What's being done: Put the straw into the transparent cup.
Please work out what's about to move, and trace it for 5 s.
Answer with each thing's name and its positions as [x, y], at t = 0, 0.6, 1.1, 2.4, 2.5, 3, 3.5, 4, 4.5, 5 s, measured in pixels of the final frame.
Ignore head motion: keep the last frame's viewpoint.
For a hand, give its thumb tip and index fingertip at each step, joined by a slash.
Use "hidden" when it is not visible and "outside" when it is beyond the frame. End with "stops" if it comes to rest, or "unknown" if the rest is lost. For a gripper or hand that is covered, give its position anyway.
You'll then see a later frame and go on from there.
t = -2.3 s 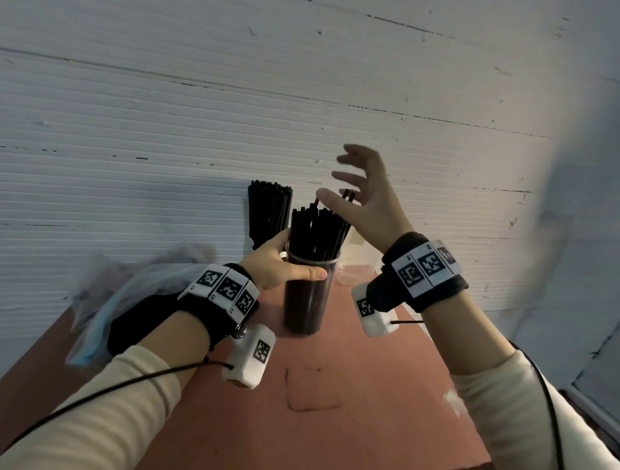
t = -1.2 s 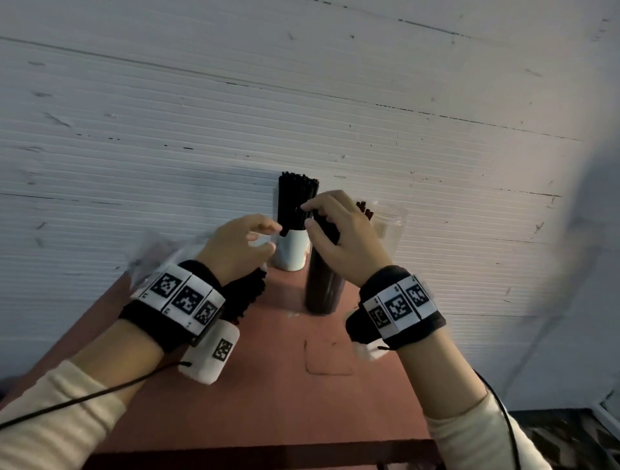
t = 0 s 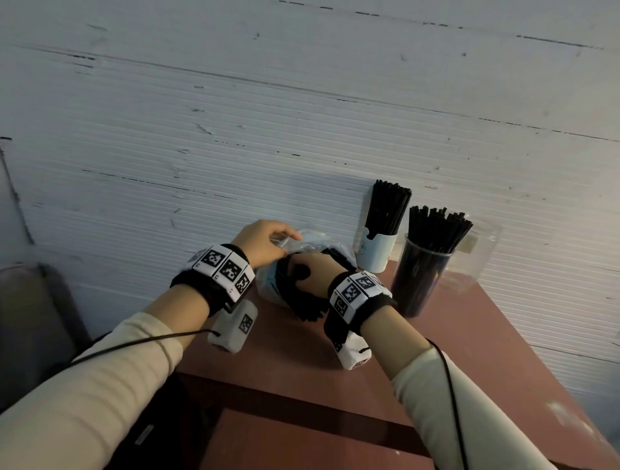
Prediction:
bundle of black straws: [298, 275] [301, 274] [341, 275] [391, 276] [388, 284] [386, 281] [398, 276] [460, 225] [497, 175] [459, 179]
left hand: [286, 253]/[302, 239] [281, 259]/[301, 243] [340, 304]/[350, 261] [421, 287]/[419, 285] [419, 296]/[416, 292] [414, 301]/[409, 295] [425, 295]/[409, 309] [476, 281]/[456, 262] [442, 266]/[412, 219] [441, 268]/[424, 234]
right hand: [300, 279]/[295, 266] [304, 273]/[294, 257] [358, 297]/[339, 287] [398, 230]/[403, 196] [390, 239]/[388, 219] [387, 239]/[382, 221] [409, 260]/[423, 218] [431, 230]/[435, 233] [480, 165]/[488, 168] [439, 176]/[451, 182]

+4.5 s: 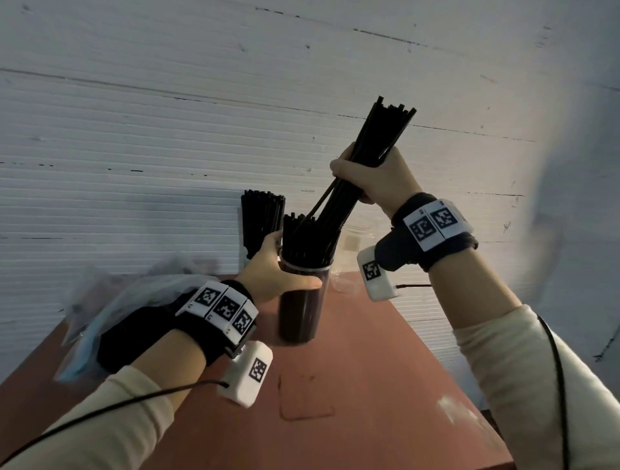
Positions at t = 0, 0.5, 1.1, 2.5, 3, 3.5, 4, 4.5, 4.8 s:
bundle of black straws: [354, 174] [320, 182] [306, 234] hidden hidden hidden hidden hidden hidden
bundle of black straws: hidden hidden hidden hidden hidden [134, 351] [141, 342] [195, 330] [233, 333]
left hand: [320, 282]/[286, 231] [319, 284]/[300, 246] [318, 284]/[299, 243] [269, 293]/[257, 252] [143, 320]/[151, 298] [116, 311]/[142, 291] [90, 316]/[141, 291] [183, 364]/[199, 307] [225, 345]/[223, 327]
right hand: [332, 166]/[339, 169] [296, 182]/[310, 187] [303, 200]/[328, 159] [294, 229]/[289, 215] [162, 310]/[159, 312] [126, 361]/[123, 326] [147, 347]/[134, 335] [209, 354]/[182, 347] [234, 359]/[202, 344]

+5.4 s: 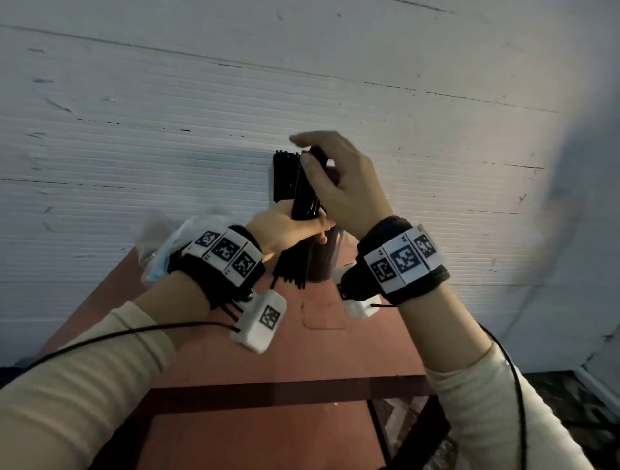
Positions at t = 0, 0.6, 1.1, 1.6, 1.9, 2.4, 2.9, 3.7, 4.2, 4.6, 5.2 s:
bundle of black straws: [303, 219] [302, 253] [295, 240] [318, 237] [363, 166] [365, 145] [339, 171] [330, 179] hidden hidden hidden
left hand: [338, 220]/[326, 236] [333, 264]/[327, 272] [323, 243]/[317, 262] [344, 266]/[329, 273] [351, 226]/[312, 179] [338, 225]/[329, 196] [334, 227]/[327, 199] [334, 231]/[322, 199] [316, 228]/[307, 202] stops
right hand: [311, 155]/[295, 141] [291, 209]/[286, 190] [293, 207]/[304, 161] [297, 229]/[301, 228] [343, 157]/[351, 162] [354, 130]/[362, 133] [317, 160]/[332, 171] [338, 167]/[348, 119] [338, 161]/[340, 120] [332, 164]/[335, 146] [336, 164]/[344, 160]

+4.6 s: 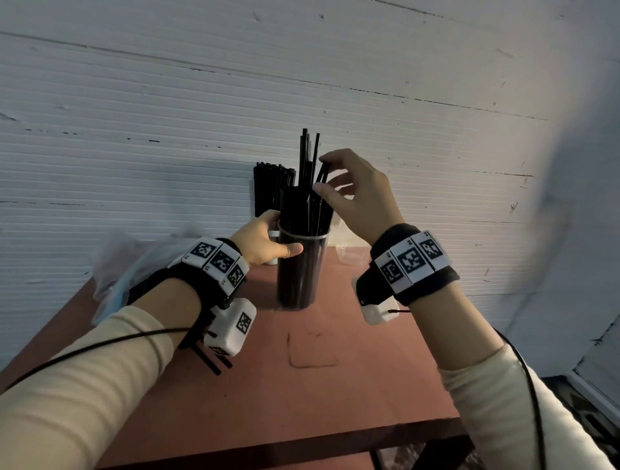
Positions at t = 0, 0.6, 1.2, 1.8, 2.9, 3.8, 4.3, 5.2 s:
tall transparent cup: [300, 270] [300, 270] [300, 270] [300, 270] [300, 270] [300, 270] [299, 270] [315, 231]
left hand: [299, 247]/[289, 217] [299, 247]/[289, 219] [301, 247]/[288, 219] [300, 248]/[289, 219] [299, 247]/[289, 219] [304, 249]/[290, 224] [306, 248]/[289, 219] [287, 228]/[262, 205]
right hand: [318, 180]/[321, 160] [322, 180]/[332, 175] [323, 194]/[330, 188] [323, 165]/[328, 120] [306, 200]/[301, 184] [298, 213]/[293, 180] [310, 223]/[345, 181] [310, 212]/[333, 200]

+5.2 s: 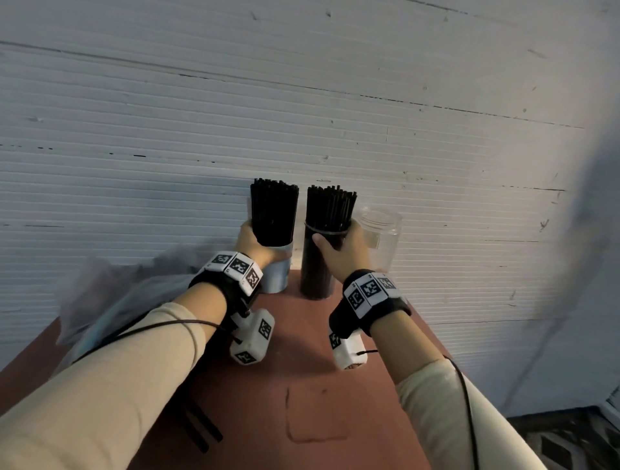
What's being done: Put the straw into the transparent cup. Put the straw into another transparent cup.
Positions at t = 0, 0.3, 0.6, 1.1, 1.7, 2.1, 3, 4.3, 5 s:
tall transparent cup: [321, 262] [318, 255] [310, 249] stops
clear plastic jar with threaded rim: [378, 242] [378, 242] [378, 242] [368, 251] [332, 292] [306, 311] [299, 316] stops
bundle of black straws: hidden hidden hidden hidden hidden hidden hidden [159, 315] [239, 328]
left hand: [289, 253]/[261, 226] [292, 254]/[265, 235] [286, 254]/[268, 237] [284, 253]/[264, 236] [264, 246]/[247, 218] [170, 275]/[180, 253] [109, 325]/[152, 287] [126, 320]/[146, 265] [221, 328]/[227, 317]
right hand: [315, 235]/[342, 221] [306, 229]/[339, 218] [326, 231]/[367, 205] [356, 229]/[394, 222] [319, 263]/[361, 241] [294, 273]/[357, 240] [154, 366]/[152, 362] [188, 326]/[170, 311] [230, 352]/[209, 326]

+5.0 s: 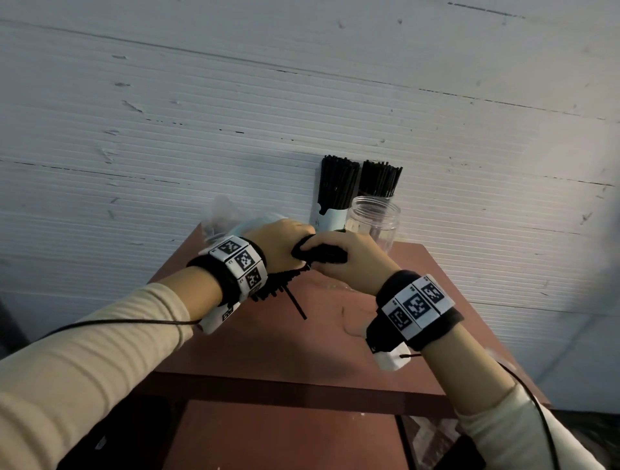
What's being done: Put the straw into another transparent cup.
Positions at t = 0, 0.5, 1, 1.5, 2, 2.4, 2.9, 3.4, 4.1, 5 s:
bundle of black straws: [318, 253] [339, 198] [355, 259] [363, 262] [363, 243] [394, 254] [437, 139] [380, 211] [367, 233] [367, 233]
left hand: [302, 255]/[306, 249] [345, 212]/[338, 218] [390, 266]/[380, 251] [385, 284]/[381, 282] [390, 262]/[386, 273] [407, 289]/[403, 282] [387, 231]/[355, 188] [389, 235]/[365, 206] [342, 219]/[325, 184] [228, 239]/[261, 223]
right hand: [315, 263]/[302, 245] [343, 197]/[356, 145] [351, 221]/[346, 197] [364, 226]/[355, 204] [367, 234]/[401, 173] [371, 238]/[375, 237] [421, 123]/[426, 127] [357, 200]/[372, 210] [366, 190]/[375, 199] [292, 277]/[290, 269]

